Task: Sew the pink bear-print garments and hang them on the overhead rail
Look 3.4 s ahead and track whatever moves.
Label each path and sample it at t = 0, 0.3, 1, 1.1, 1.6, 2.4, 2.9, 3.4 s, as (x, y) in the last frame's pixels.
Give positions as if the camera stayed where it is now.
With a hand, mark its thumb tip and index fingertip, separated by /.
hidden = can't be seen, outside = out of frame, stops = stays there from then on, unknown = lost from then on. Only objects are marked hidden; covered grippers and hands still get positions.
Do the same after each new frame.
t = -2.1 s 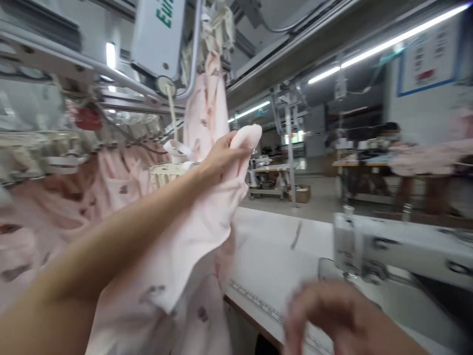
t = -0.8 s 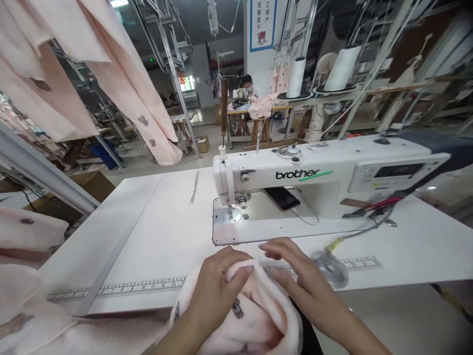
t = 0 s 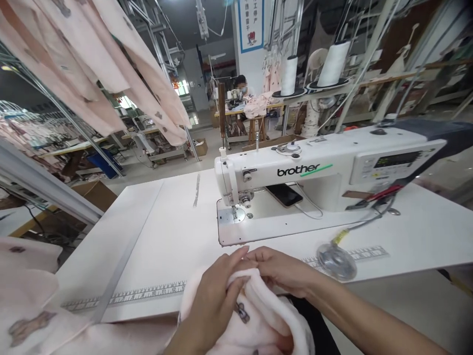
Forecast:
pink bear-print garment: (251, 320) (240, 312) (243, 297) (247, 298) (253, 305) (251, 312) (244, 312) (251, 305)
left hand: (240, 277)/(244, 251) (227, 257)/(229, 247) (234, 221)/(236, 223) (230, 218)/(235, 219) (230, 214)/(234, 216) (229, 212)/(233, 213) (230, 210)/(232, 210) (229, 210)/(232, 209)
right hand: (242, 273)/(247, 281) (243, 267)/(249, 267) (241, 219)/(245, 222) (241, 218)/(243, 219) (244, 215)/(247, 219) (247, 211)/(245, 215) (245, 208)/(244, 212) (246, 208)/(245, 211)

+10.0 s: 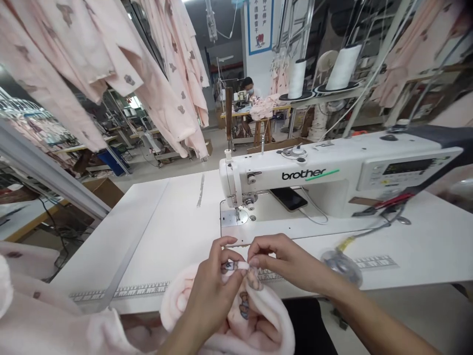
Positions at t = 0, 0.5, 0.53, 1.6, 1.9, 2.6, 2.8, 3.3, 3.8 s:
pink bear-print garment: (236, 316) (234, 310) (234, 310) (236, 278) (238, 271) (240, 263) (239, 268) (240, 276) (238, 276)
left hand: (238, 268)/(235, 242) (232, 266)/(230, 243) (230, 264)/(228, 243) (233, 219)/(237, 220) (234, 215)/(235, 219) (233, 214)/(234, 215) (232, 214)/(234, 216) (232, 212)/(235, 213) (233, 211)/(234, 209)
right hand: (251, 256)/(252, 265) (241, 254)/(245, 268) (242, 249)/(244, 266) (243, 218)/(245, 221) (245, 215)/(247, 220) (253, 216)/(250, 220) (251, 216)/(250, 220) (252, 215)/(250, 217) (250, 211)/(249, 215)

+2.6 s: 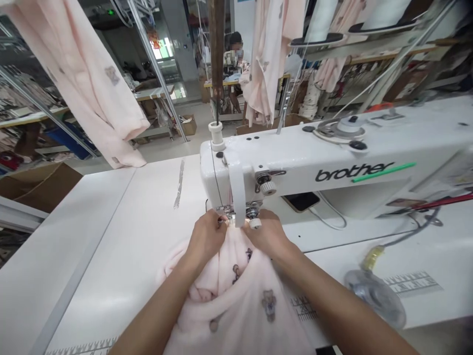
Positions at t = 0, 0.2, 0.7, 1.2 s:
pink bear-print garment: (236, 296) (235, 304) (237, 314) (235, 313)
right hand: (251, 222)/(248, 227) (248, 221)/(248, 227) (250, 219)/(247, 221) (246, 214)/(245, 218)

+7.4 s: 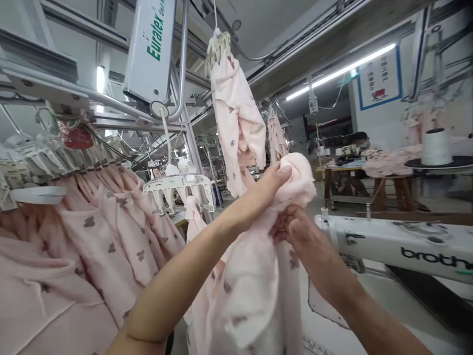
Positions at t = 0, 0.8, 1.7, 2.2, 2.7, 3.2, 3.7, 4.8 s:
pink bear-print garment: (259, 266) outside outside outside outside outside (349, 354) outside
left hand: (291, 173)/(297, 173) (331, 302)/(339, 312) (335, 314)/(343, 295) (327, 299)/(325, 284) (330, 283)/(330, 277) (328, 276)/(330, 273) (327, 275)/(331, 274) (328, 271)/(332, 270)
right hand: (285, 212)/(272, 207) (350, 303)/(354, 327) (343, 317)/(344, 321) (346, 311)/(344, 322) (340, 286)/(345, 296) (347, 286)/(351, 291) (352, 285)/(353, 291) (351, 280)/(352, 288)

